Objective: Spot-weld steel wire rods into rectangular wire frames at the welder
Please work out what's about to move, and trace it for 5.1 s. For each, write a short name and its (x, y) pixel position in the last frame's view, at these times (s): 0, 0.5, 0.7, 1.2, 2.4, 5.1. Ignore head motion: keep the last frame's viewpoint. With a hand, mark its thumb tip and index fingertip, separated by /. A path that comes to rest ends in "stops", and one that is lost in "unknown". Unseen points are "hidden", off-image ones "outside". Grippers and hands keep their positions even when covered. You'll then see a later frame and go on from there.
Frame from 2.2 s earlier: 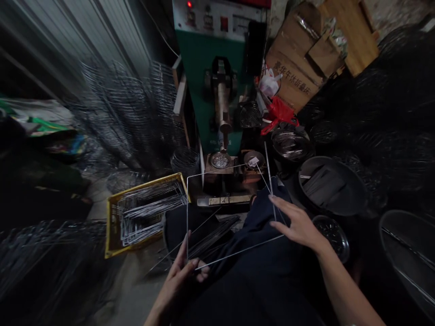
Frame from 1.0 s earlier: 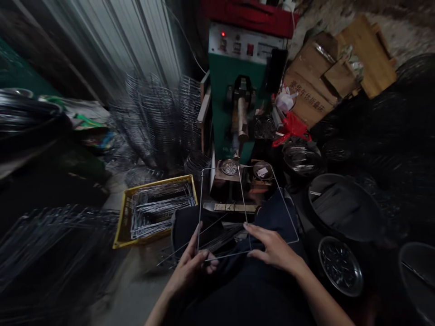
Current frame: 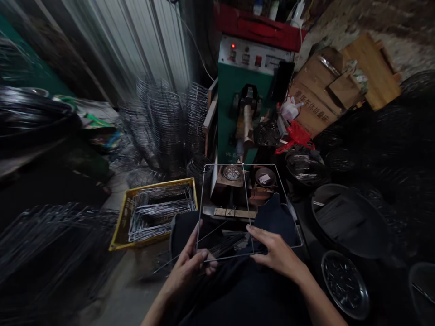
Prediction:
rectangular wire frame: (246, 209) (246, 207) (246, 207) (244, 180) (238, 146) hidden
straight steel rod: (248, 208) (248, 207) (249, 207) (246, 180) (238, 144) hidden
left hand: (208, 248)/(198, 226) (208, 247)/(197, 225) (208, 247)/(199, 225) (213, 208)/(204, 188) (213, 164)/(207, 153) unknown
right hand: (256, 258)/(247, 227) (256, 255)/(247, 225) (254, 253)/(247, 224) (249, 212)/(247, 192) (251, 162)/(255, 154) (318, 243)/(312, 231)

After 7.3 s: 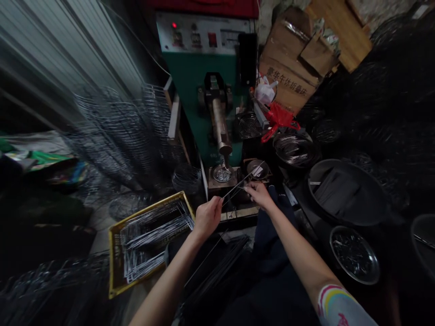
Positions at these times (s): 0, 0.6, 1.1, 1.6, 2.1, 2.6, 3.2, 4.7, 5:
rectangular wire frame: (237, 189) (225, 186) (221, 181) (220, 178) (220, 178) (225, 177) (227, 175) hidden hidden
short metal pin: (245, 187) (231, 181) (227, 175) (226, 171) (227, 172) (231, 170) (233, 168) hidden hidden
left hand: (222, 201)/(221, 207) (208, 202)/(209, 208) (204, 197)/(206, 203) (204, 194)/(206, 201) (204, 193)/(206, 199) (210, 188)/(210, 196) (211, 183)/(213, 189) (141, 271)/(140, 276) (169, 318)/outside
right hand: (244, 187)/(247, 191) (230, 182)/(234, 186) (226, 177)/(230, 180) (225, 175)/(231, 177) (226, 174)/(230, 177) (230, 170)/(235, 174) (235, 169)/(238, 175) (264, 205)/(268, 202) (265, 206)/(268, 204)

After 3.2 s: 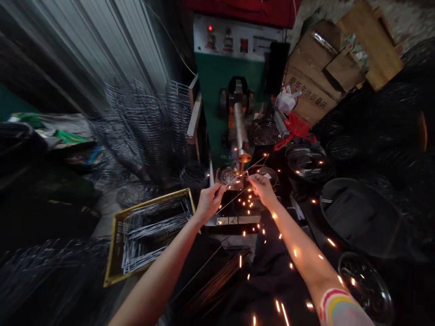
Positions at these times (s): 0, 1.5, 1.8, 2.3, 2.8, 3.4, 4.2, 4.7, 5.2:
rectangular wire frame: hidden (200, 292) (200, 292) (213, 271) (172, 290) (186, 280) hidden hidden (263, 269)
left hand: (224, 188)/(224, 194) (142, 269)/(139, 274) outside (191, 257)/(182, 269) (164, 264)/(160, 274) (170, 260)/(166, 271) unknown
right hand: (250, 177)/(251, 183) (273, 219)/(277, 216) (274, 220)/(278, 219) (242, 290)/(241, 265) (230, 316)/(214, 306) (218, 289)/(220, 292) (320, 240)/(314, 236) (327, 214)/(331, 217) (334, 214)/(336, 214)

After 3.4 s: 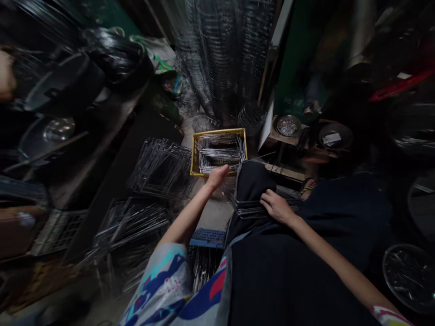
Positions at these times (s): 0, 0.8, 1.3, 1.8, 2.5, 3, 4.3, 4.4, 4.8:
rectangular wire frame: (238, 187) hidden hidden (306, 206) (301, 187) (306, 189) (311, 175) (312, 173) (313, 171)
straight steel rod: hidden hidden hidden hidden outside (330, 186) (317, 176) (317, 174) (318, 169)
right hand: (262, 201)/(262, 204) (400, 209)/(392, 204) (409, 200)/(413, 205) (426, 202)/(427, 204) outside (324, 231)/(321, 209) (313, 228)/(309, 205) (313, 226)/(308, 204) (314, 222)/(311, 200)

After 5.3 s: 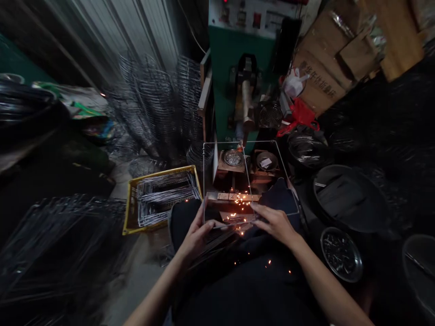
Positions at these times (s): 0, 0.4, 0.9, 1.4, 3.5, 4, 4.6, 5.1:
rectangular wire frame: (246, 180) (239, 135) (236, 127) (235, 126) hidden (257, 176) (245, 170) (240, 165)
straight steel rod: (248, 179) (239, 134) (235, 124) (236, 124) hidden hidden hidden hidden
short metal pin: hidden hidden hidden hidden hidden (323, 213) (259, 173) (246, 163)
left hand: (214, 221)/(206, 200) (213, 161)/(206, 147) (212, 149)/(204, 138) (211, 149)/(204, 137) unknown
right hand: (255, 222)/(250, 204) (250, 159)/(252, 149) (248, 147)/(251, 141) (261, 139)/(265, 135) (344, 242)/(343, 242) (326, 212)/(325, 213) (260, 175)/(260, 177) (246, 162)/(247, 167)

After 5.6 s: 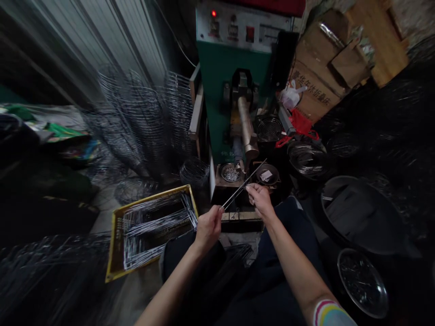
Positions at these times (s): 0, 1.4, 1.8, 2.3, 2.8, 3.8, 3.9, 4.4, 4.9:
rectangular wire frame: (241, 190) (238, 181) (243, 179) (243, 177) (244, 179) hidden hidden hidden hidden
short metal pin: (247, 186) (245, 176) (250, 174) (249, 173) hidden hidden hidden hidden hidden
rectangular wire frame: hidden hidden hidden hidden hidden hidden hidden (218, 289) (217, 265)
left hand: (222, 210)/(223, 215) (222, 199)/(223, 204) (225, 194)/(227, 200) stops
right hand: (247, 187)/(248, 190) (246, 177)/(247, 180) (250, 175)/(251, 178) (251, 172)/(252, 175) (272, 216)/(272, 216) (280, 213)/(282, 212) (279, 212)/(282, 211) (290, 215)/(291, 214) (314, 218)/(311, 218)

